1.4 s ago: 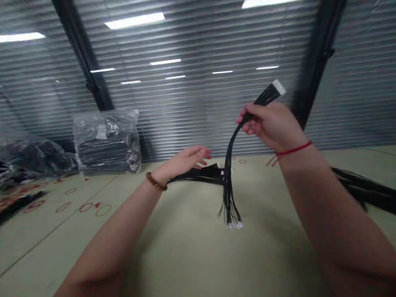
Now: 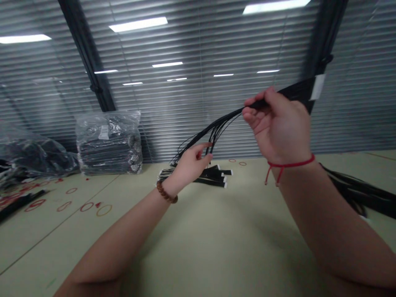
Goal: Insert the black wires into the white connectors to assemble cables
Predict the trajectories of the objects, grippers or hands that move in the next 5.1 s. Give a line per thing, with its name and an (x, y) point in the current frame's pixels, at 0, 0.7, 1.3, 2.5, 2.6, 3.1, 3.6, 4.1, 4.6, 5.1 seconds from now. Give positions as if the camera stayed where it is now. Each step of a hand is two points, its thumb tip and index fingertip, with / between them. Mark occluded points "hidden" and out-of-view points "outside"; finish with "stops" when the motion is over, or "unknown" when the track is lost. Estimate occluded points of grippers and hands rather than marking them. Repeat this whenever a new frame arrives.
black wire harness with white connectors: (238, 112) (217, 138) (220, 146) (217, 143) (216, 143) (213, 135) (228, 137) (235, 138) (233, 139) (216, 155)
left hand: (211, 154)/(212, 145) (216, 149)/(223, 152) (213, 148)/(222, 146) (208, 145)/(217, 148) (208, 147)/(218, 151) (193, 139)/(206, 134) (177, 146)/(195, 149) (182, 146)/(202, 153) (178, 133)/(191, 114) (190, 139)/(194, 134)
right hand: (267, 87)/(260, 99) (222, 117)/(219, 126) (221, 129)/(225, 140) (223, 140)/(217, 134) (223, 144)/(218, 136) (231, 131)/(243, 136) (227, 132)/(229, 136) (228, 127)/(235, 130) (225, 134)/(231, 136) (209, 147)/(214, 149)

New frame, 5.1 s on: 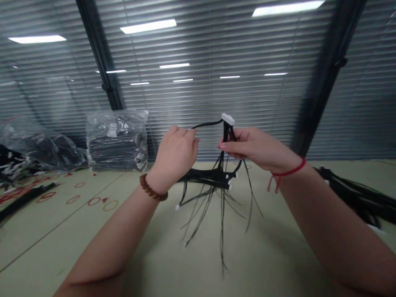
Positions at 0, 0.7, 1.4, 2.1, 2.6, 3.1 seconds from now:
black wire harness with white connectors: (223, 157) (184, 152) (186, 150) (181, 126) (215, 178) (218, 183)
left hand: (199, 139)/(202, 135) (191, 123)/(188, 113) (182, 130)/(170, 141) (170, 130)/(171, 136) (224, 150)/(220, 164) (230, 159)/(223, 175)
right hand: (218, 148)/(222, 150) (219, 159)/(217, 158) (246, 157)/(237, 160) (300, 106)/(297, 92) (226, 149)/(216, 140) (228, 154)/(225, 155)

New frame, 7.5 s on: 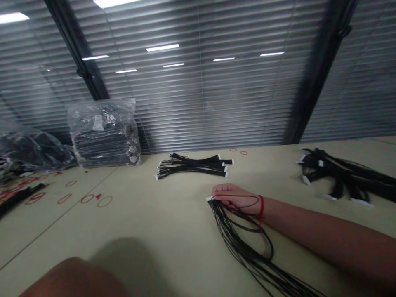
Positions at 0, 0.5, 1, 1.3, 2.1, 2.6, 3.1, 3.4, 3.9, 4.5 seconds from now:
black wire harness with white connectors: hidden (238, 242) (235, 239) (230, 239) (226, 235) (224, 236) (218, 228) (217, 228) (209, 221) (207, 224)

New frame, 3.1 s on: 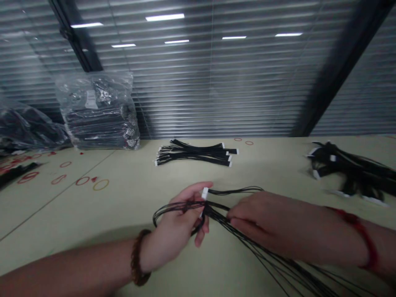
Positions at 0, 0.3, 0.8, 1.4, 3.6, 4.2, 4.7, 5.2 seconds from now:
black wire harness with white connectors: (226, 221) (225, 221) (215, 212) (212, 216) (210, 199) (210, 200) (209, 201) (211, 203)
left hand: (206, 203)/(209, 187) (209, 204)/(211, 190) (207, 197)/(207, 185) (205, 200)/(206, 188) (203, 186)/(204, 188) (206, 188)/(207, 191) (211, 188)/(210, 193) (204, 190)/(205, 187)
right hand: (236, 219)/(248, 238) (226, 214)/(228, 227) (211, 211)/(213, 229) (206, 211)/(211, 231) (232, 179)/(238, 190) (219, 185)/(218, 200) (216, 190)/(215, 201) (226, 208)/(229, 222)

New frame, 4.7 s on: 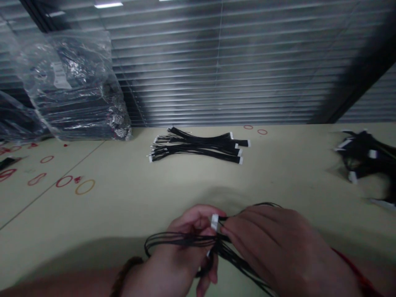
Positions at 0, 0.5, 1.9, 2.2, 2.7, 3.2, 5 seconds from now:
black wire harness with white connectors: (224, 247) (224, 241) (229, 243) (227, 248) (228, 250) (228, 251) (225, 237)
left hand: (227, 224)/(223, 224) (215, 223)/(214, 210) (217, 222)/(213, 210) (223, 232)/(223, 222) (222, 236)/(224, 222) (220, 234)/(226, 228) (212, 217)/(210, 205)
right hand: (237, 233)/(231, 241) (248, 252)/(253, 272) unknown

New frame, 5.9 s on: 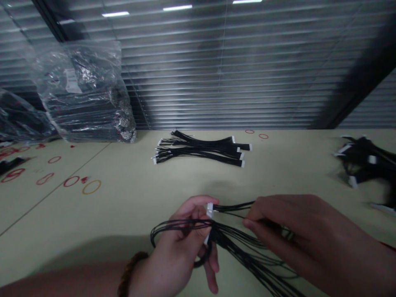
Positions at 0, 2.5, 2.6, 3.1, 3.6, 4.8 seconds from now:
black wire harness with white connectors: (228, 239) (232, 239) (232, 243) (230, 247) (226, 226) (232, 232)
left hand: (214, 218)/(217, 207) (221, 219)/(218, 208) (223, 226)/(221, 212) (230, 233)/(229, 222) (211, 208)/(207, 195) (217, 214)/(213, 202)
right hand: (253, 223)/(253, 236) (264, 211)/(275, 235) (245, 227)/(250, 247) (245, 229)/(245, 246) (306, 247)/(322, 275) (316, 150)/(295, 177)

